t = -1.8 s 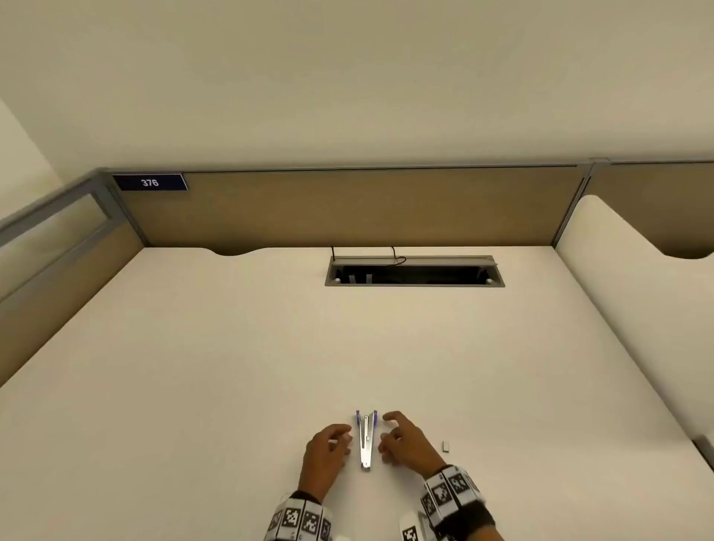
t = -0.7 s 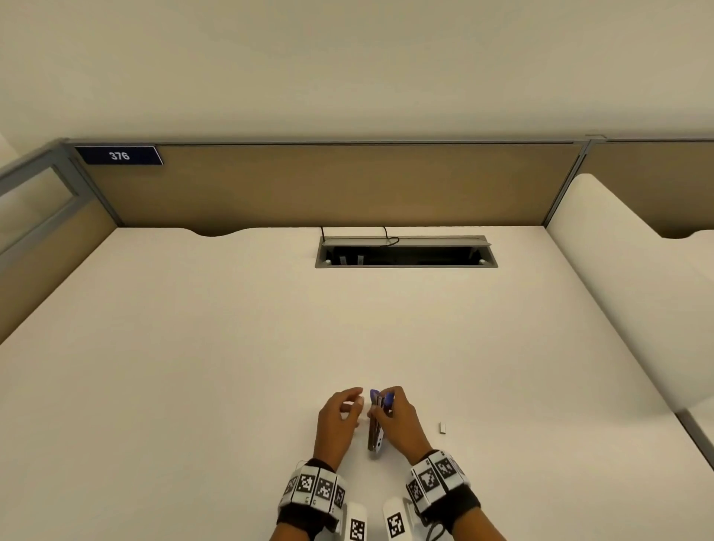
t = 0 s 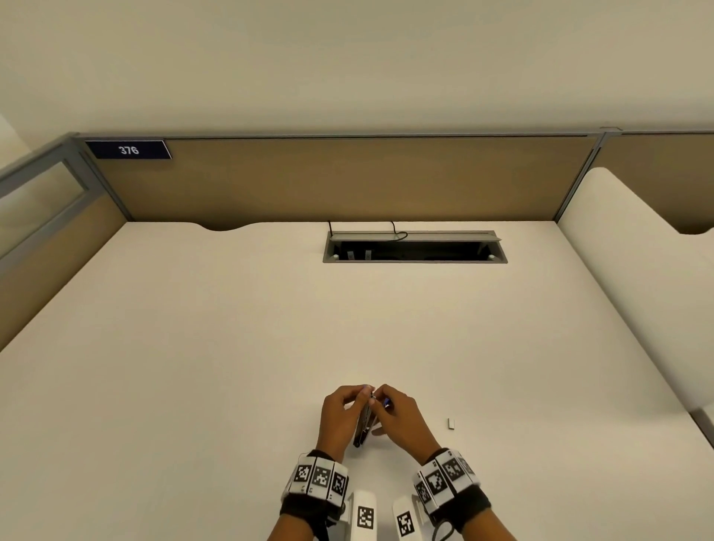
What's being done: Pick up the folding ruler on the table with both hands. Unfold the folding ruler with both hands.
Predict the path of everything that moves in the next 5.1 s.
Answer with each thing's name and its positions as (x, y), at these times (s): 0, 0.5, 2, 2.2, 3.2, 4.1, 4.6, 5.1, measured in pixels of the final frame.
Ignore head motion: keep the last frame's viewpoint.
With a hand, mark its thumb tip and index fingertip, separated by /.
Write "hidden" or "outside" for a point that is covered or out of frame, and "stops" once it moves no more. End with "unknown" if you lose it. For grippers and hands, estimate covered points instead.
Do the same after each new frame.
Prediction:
silver hinged stapler with blue tips (the folding ruler): (366, 418) (369, 409) (364, 412) (367, 411) (364, 418) (365, 421) (366, 423) (336, 406)
left hand: (366, 389)/(370, 386) (365, 383)/(374, 383) (356, 385)/(370, 385) (361, 385)/(372, 384) (357, 387)/(372, 392) (360, 390)/(375, 395) (362, 392)/(378, 399) (286, 385)/(301, 377)

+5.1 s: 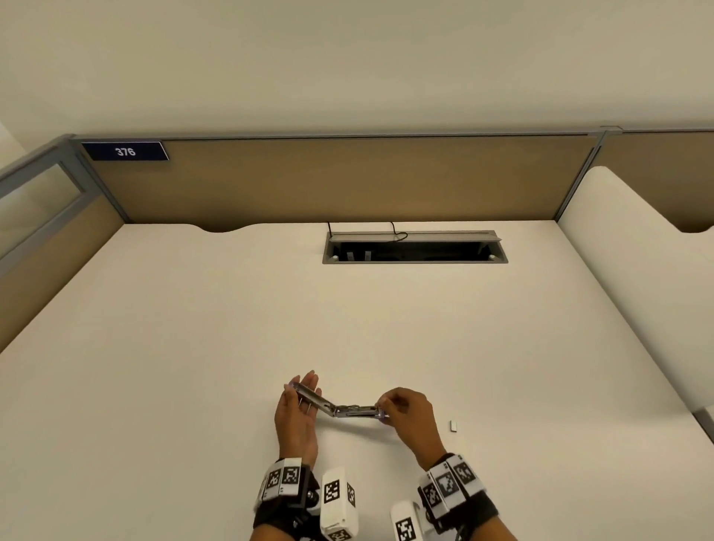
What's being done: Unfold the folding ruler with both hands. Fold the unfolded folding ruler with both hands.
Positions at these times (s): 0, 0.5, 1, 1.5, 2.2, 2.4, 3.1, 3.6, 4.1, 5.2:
silver hinged stapler with blue tips (the folding ruler): (337, 409) (340, 404) (385, 409) (369, 420) (365, 422) (361, 421) (361, 419) (364, 420) (366, 424) (368, 427)
small strip of staples: (453, 426) (453, 426) (453, 426) (453, 426) (453, 426) (453, 426) (453, 426) (419, 402) hidden hidden
left hand: (286, 388)/(302, 381) (289, 385)/(303, 378) (362, 411)/(384, 417) (368, 399)/(388, 401) (363, 397)/(379, 400) (358, 396)/(372, 401) (358, 396)/(372, 399) (364, 398)/(377, 402) (368, 400)/(384, 406) (371, 403)/(388, 409)
right hand: (386, 402)/(379, 409) (382, 417)/(377, 413) (419, 361)/(410, 356) (402, 370)/(392, 361) (379, 393)/(374, 394) (369, 406)/(364, 408) (455, 434)/(449, 423) (419, 405)/(414, 400) (374, 400)/(367, 386) (377, 402)/(369, 383)

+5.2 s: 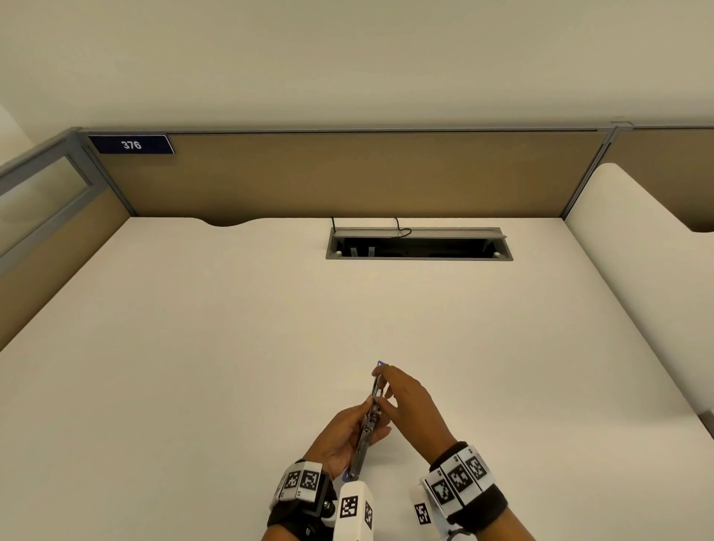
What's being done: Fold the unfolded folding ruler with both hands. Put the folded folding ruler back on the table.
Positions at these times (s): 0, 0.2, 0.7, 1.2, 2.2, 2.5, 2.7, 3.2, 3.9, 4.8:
silver hinged stapler with blue tips (the folding ruler): (368, 422) (369, 421) (367, 420) (367, 421) (379, 421) (380, 425) (379, 423) (354, 395) (395, 402) (404, 408)
left hand: (372, 399)/(388, 404) (369, 397)/(385, 405) (366, 393)/(381, 405) (366, 392)/(379, 405) (372, 397)/(387, 404) (374, 396)/(390, 404) (372, 396)/(388, 403) (342, 387)/(354, 387) (385, 409)/(401, 417) (410, 431)/(413, 433)
right hand: (378, 398)/(370, 379) (375, 397)/(369, 379) (374, 397)/(374, 382) (375, 397)/(372, 377) (385, 386)/(384, 388) (383, 388)/(380, 389) (380, 390)/(378, 390) (376, 413)/(371, 400) (404, 375)/(384, 383) (407, 379)/(395, 393)

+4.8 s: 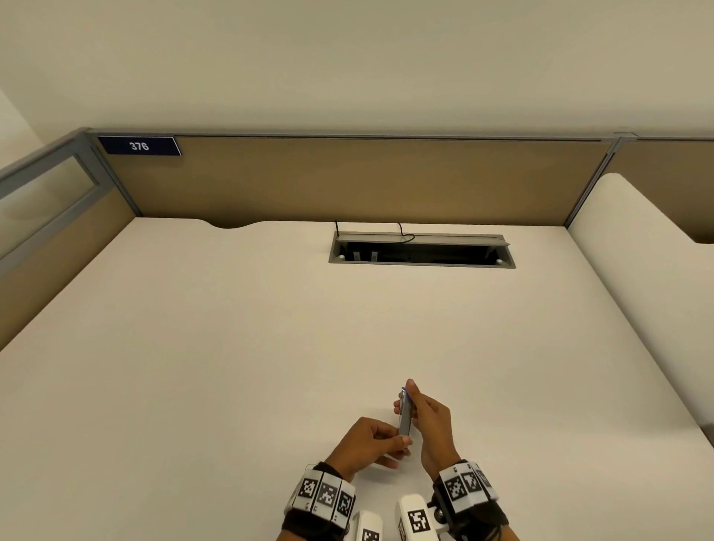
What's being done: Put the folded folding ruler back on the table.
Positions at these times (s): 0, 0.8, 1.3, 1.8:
silver hinged stapler with blue tips (the folding ruler): (405, 414) (410, 417) (405, 413) (402, 433)
left hand: (411, 437)/(414, 439) (416, 439)/(418, 442) (411, 435)/(413, 441) (357, 413)/(366, 410)
right hand: (409, 385)/(397, 399) (411, 386)/(401, 404) (407, 386)/(396, 399) (384, 404)/(408, 415)

